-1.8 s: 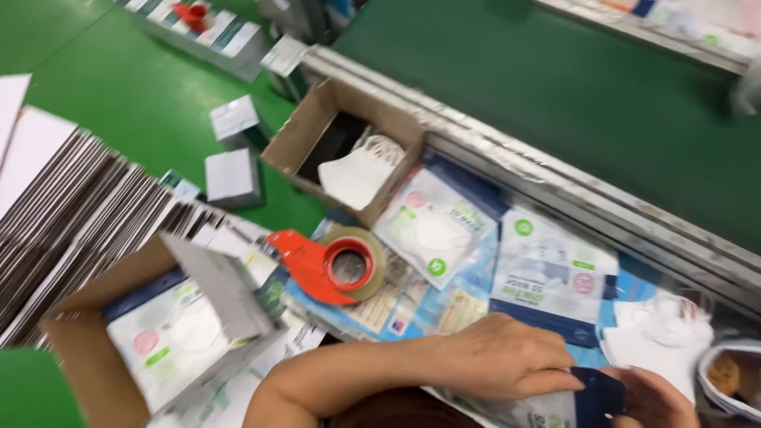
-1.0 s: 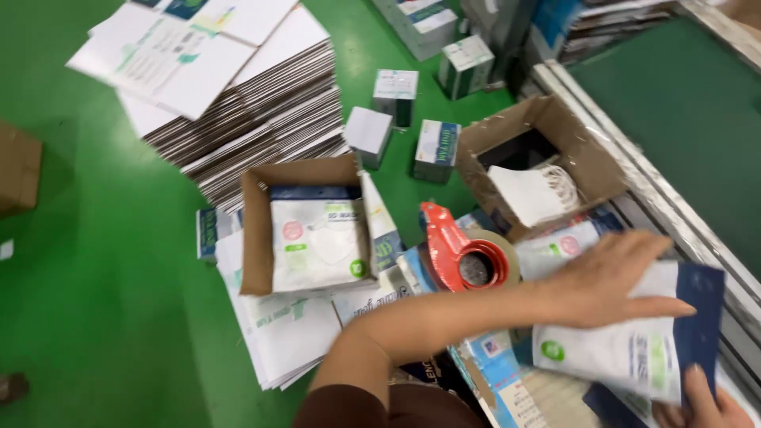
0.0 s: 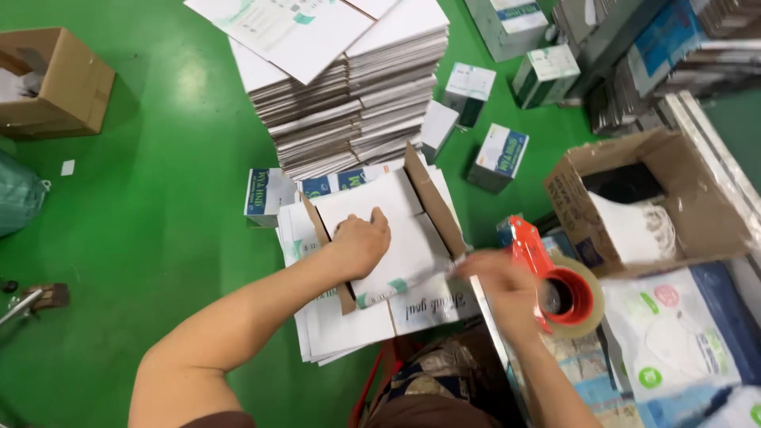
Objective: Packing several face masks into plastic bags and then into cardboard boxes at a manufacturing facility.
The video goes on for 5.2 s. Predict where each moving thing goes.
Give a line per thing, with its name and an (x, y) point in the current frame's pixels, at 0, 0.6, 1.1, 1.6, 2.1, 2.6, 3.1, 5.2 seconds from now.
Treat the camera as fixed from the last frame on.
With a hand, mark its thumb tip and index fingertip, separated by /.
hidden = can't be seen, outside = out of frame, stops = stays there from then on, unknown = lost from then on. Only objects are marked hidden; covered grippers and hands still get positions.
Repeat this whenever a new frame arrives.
white printed cardboard box: (383, 235) (390, 236) (387, 250) (381, 275) (371, 271) (371, 271) (381, 265) (534, 177)
red tape dispenser: (553, 283) (553, 283) (552, 268) (409, 249) (408, 251) (405, 272) (398, 264) (557, 311)
left hand: (370, 250)/(379, 229) (404, 198)/(377, 178) (387, 207)/(351, 202) (357, 220)/(359, 202) (353, 197)/(368, 212) (334, 186)/(336, 189) (367, 211)/(355, 206) (427, 187)/(470, 188)
right hand: (448, 284)/(445, 269) (443, 305)/(455, 266) (560, 293)/(566, 279) (434, 277)/(434, 262) (431, 275)/(430, 261) (412, 279)/(422, 254) (392, 255)/(411, 247) (645, 394)/(663, 378)

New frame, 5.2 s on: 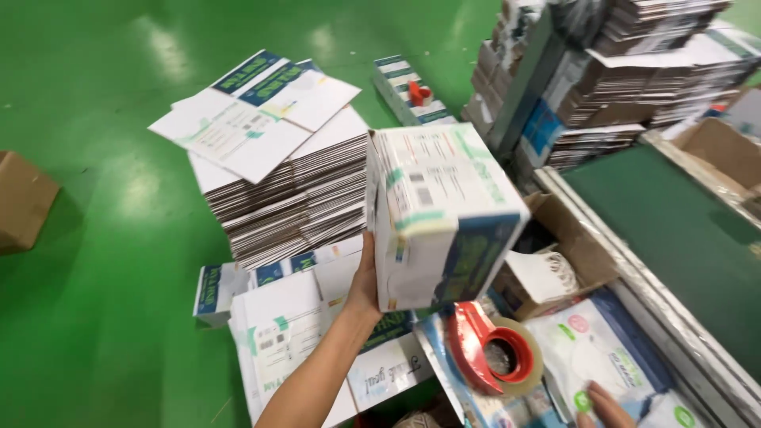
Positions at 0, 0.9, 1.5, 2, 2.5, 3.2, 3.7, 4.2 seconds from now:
white printed cardboard box: (440, 214) (492, 163) (482, 157) (441, 131) (541, 102) (473, 71) (502, 110) hidden
left hand: (365, 238)/(402, 235) (423, 176)/(440, 187) (417, 171)/(435, 186) (387, 161)/(401, 157) (453, 140)/(426, 121) (408, 138)/(374, 119) (575, 220)/(577, 204) outside
right hand: (592, 407)/(601, 387) (682, 425)/outside unknown

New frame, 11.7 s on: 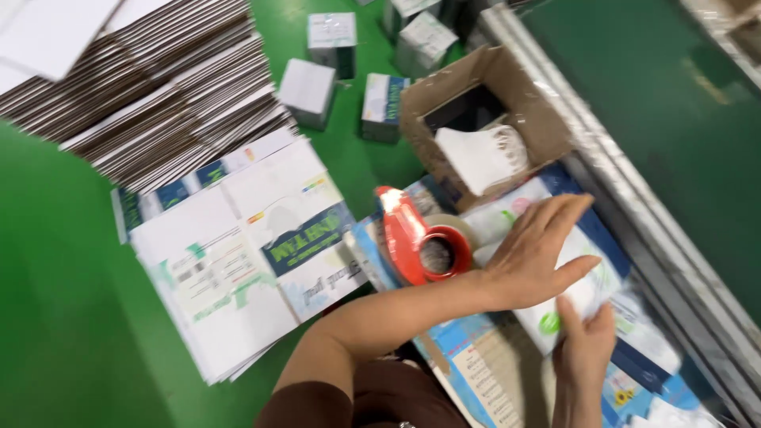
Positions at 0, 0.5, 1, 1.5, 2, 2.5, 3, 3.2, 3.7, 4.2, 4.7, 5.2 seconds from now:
red tape dispenser: (422, 244) (422, 244) (422, 244) (422, 244) (422, 244) (422, 244) (422, 244) (422, 244) (422, 244) (422, 244) (437, 240) (414, 203)
white and navy mask pouch: (565, 285) (543, 233) (548, 248) stops
white printed cardboard box: (250, 262) (265, 257) (242, 255) (138, 238) (272, 290) (257, 270) (171, 248) (173, 252) (208, 250) (202, 265) (217, 246) (220, 252)
left hand: (587, 253)/(577, 204) (256, 230)/(218, 183) (192, 218)/(161, 215) (95, 260)/(63, 270) (259, 321)/(275, 293) (172, 292)/(192, 253) (137, 253)/(36, 172) (153, 255)/(122, 138) (255, 271)/(245, 231) (216, 152)/(200, 124) (218, 148)/(196, 165) (221, 149)/(208, 173)
right hand: (563, 301)/(591, 282) (589, 299)/(597, 294) (602, 315)/(617, 320) (532, 333)/(542, 318) (450, 360)/(452, 312) (392, 238)/(398, 183) (341, 231)/(328, 186) (332, 220)/(316, 178) (300, 238)/(284, 197) (247, 310)/(242, 253) (416, 285)/(441, 251) (463, 232)/(425, 203)

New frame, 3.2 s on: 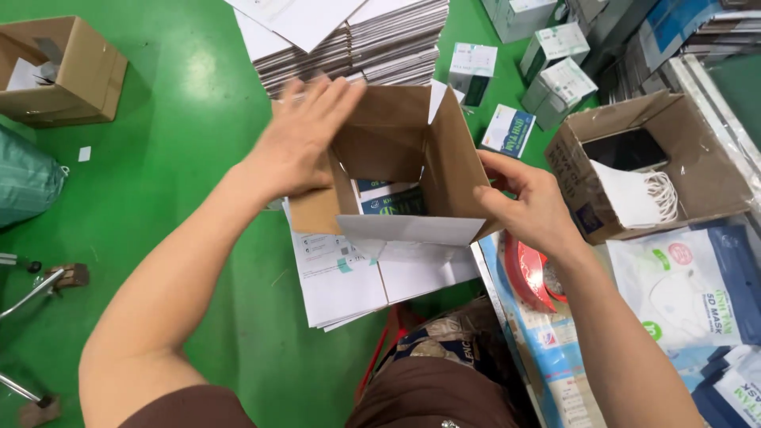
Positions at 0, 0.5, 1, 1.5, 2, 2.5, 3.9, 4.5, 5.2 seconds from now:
red tape dispenser: (535, 271) (535, 271) (535, 271) (545, 250) (558, 196) (409, 186) (363, 176) (381, 175) (464, 285)
white printed cardboard box: (392, 166) (381, 186) (386, 192) (371, 192) (373, 197) (355, 214) (355, 214) (378, 200) (356, 206)
left hand: (329, 182)/(358, 83) (396, 220)/(387, 190) (400, 116)/(390, 93) (385, 118)/(356, 130) (388, 119)/(365, 138) (355, 97)/(355, 98) (327, 159)/(331, 157) (330, 176)/(337, 165) (338, 173)/(328, 181)
right hand: (481, 193)/(475, 156) (445, 202)/(444, 164) (382, 250)/(394, 201) (513, 287)/(549, 261) (621, 221)/(574, 197) (437, 206)/(438, 187) (358, 167)/(378, 147) (375, 158)/(400, 142) (448, 307)/(463, 258)

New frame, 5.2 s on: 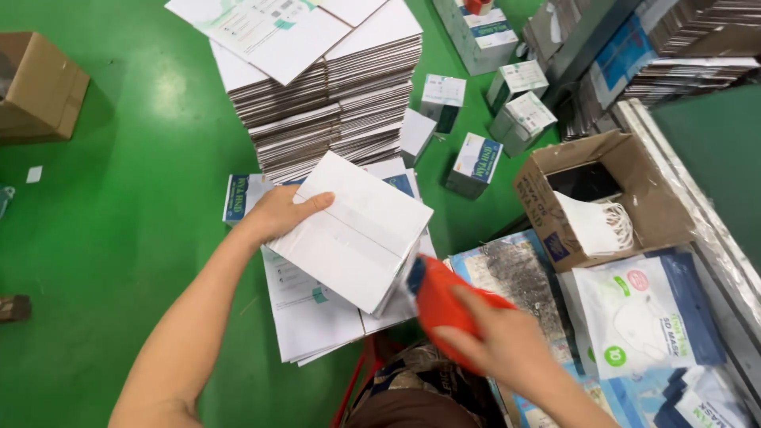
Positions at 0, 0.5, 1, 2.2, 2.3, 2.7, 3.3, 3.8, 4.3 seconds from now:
red tape dispenser: (458, 311) (516, 286) (505, 268) stops
white printed cardboard box: (351, 232) (312, 130) (377, 209) hidden hidden hidden hidden hidden hidden
empty white and navy mask pouches: hidden hidden hidden (620, 363) (620, 363) (620, 363) (620, 363) (650, 374) (649, 365)
left hand: (331, 198)/(318, 205) (236, 145)/(254, 161) (329, 202)/(346, 207) unknown
right hand: (443, 335)/(456, 284) (487, 320)/(506, 280) (464, 325)/(530, 252) (757, 331)/outside outside outside outside outside outside

